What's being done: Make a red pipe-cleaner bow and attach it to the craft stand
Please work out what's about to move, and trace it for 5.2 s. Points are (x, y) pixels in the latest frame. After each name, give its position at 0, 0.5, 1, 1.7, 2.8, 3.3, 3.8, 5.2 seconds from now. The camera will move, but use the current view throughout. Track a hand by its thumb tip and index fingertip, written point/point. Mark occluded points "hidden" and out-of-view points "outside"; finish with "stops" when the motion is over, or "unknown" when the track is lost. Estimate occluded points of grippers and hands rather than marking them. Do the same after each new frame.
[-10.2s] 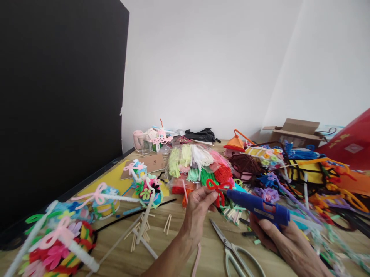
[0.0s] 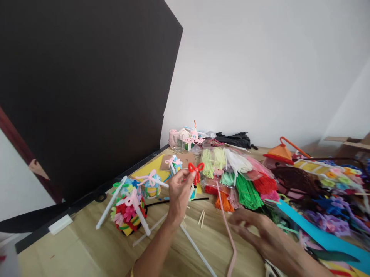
red pipe-cleaner bow: (196, 170) (182, 177) (184, 182) (181, 181) (182, 186) (181, 186) (181, 186) (184, 189)
craft stand with cream wrapped stick: hidden (184, 207) (188, 216) (183, 216) (179, 220) stops
left hand: (196, 173)/(194, 179) (180, 181)/(181, 185) (180, 188)/(183, 189) (178, 187)/(180, 190) (180, 192)/(184, 192) (179, 193)/(181, 192) (184, 190)/(184, 189) (187, 190)/(186, 194)
right hand: (235, 228)/(232, 229) (189, 195)/(188, 200) (186, 190)/(187, 196) (182, 191)/(185, 196) (181, 194)/(179, 195) (181, 191)/(178, 196) (181, 192)/(178, 196) (183, 197)/(186, 200)

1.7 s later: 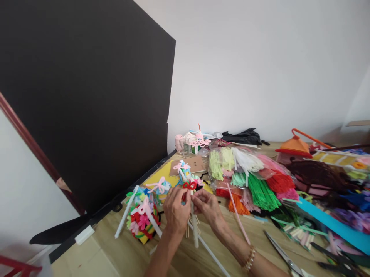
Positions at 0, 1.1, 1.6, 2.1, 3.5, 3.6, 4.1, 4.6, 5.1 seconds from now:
red pipe-cleaner bow: (190, 186) (191, 190) (190, 191) (190, 191) (193, 194) stops
left hand: (187, 192)/(190, 195) (190, 197)/(193, 197) (188, 198)/(190, 197) (193, 195)/(194, 194) (197, 195)/(196, 198) (196, 195)/(195, 198) (196, 194)/(198, 196) (198, 198)/(201, 198) (193, 196)/(196, 196)

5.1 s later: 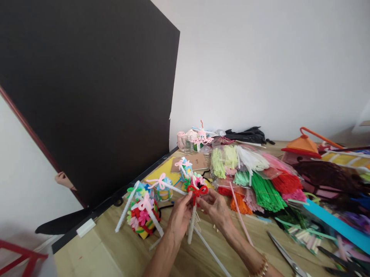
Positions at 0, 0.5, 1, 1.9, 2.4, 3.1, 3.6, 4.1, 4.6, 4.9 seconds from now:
left hand: (194, 193)/(197, 194) (192, 203)/(193, 191) (189, 200)/(191, 188) (195, 199)/(196, 193) (198, 197)/(200, 194) (199, 197)/(198, 195) (198, 196)/(199, 197) (199, 196)/(200, 197) (197, 195)/(199, 194) (195, 196)/(196, 193)
right hand: (196, 198)/(200, 199) (197, 198)/(200, 196) (197, 194)/(200, 193) (198, 195)/(200, 202) (197, 197)/(199, 204) (196, 200)/(200, 207) (196, 197)/(199, 201) stops

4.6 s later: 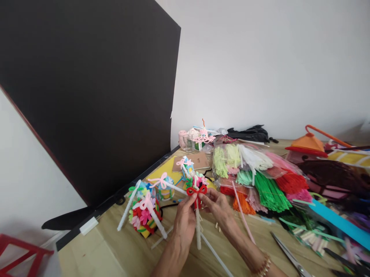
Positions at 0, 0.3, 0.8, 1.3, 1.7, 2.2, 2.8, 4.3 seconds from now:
red pipe-cleaner bow: (197, 192) (198, 193) (200, 192) (199, 193) (198, 193) (197, 194) (201, 192) (229, 190)
craft stand with cream wrapped stick: (198, 223) (199, 225) (199, 225) (198, 226) (198, 227) (196, 226) (197, 221) (205, 209)
left hand: (199, 195)/(201, 193) (197, 196)/(198, 193) (203, 199)/(202, 195) (203, 198)/(202, 196) (200, 196)/(201, 194) (201, 196)/(203, 195) (198, 193)/(199, 192) (222, 213)/(213, 199)
right hand: (198, 195)/(202, 200) (200, 193)/(203, 199) (203, 193)/(203, 197) (201, 195)/(203, 199) (201, 196)/(202, 200) (200, 197)/(201, 204) (207, 190)/(206, 193) (234, 189)/(237, 195)

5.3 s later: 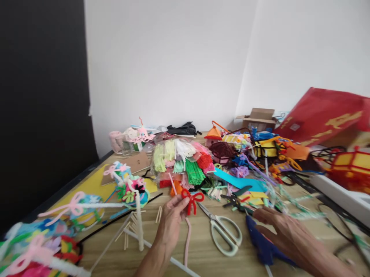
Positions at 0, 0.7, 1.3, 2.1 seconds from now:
red pipe-cleaner bow: (193, 199) (203, 202) (198, 201) (199, 203)
blue hot glue gun: (261, 245) (261, 245) (268, 182) (253, 194)
left hand: (191, 200)/(189, 198) (203, 202)/(200, 199) (199, 203)/(193, 198) (201, 204)/(195, 200)
right hand: (262, 227)/(256, 216) (284, 250)/(264, 232) (272, 189)/(261, 193) (259, 218)/(251, 213)

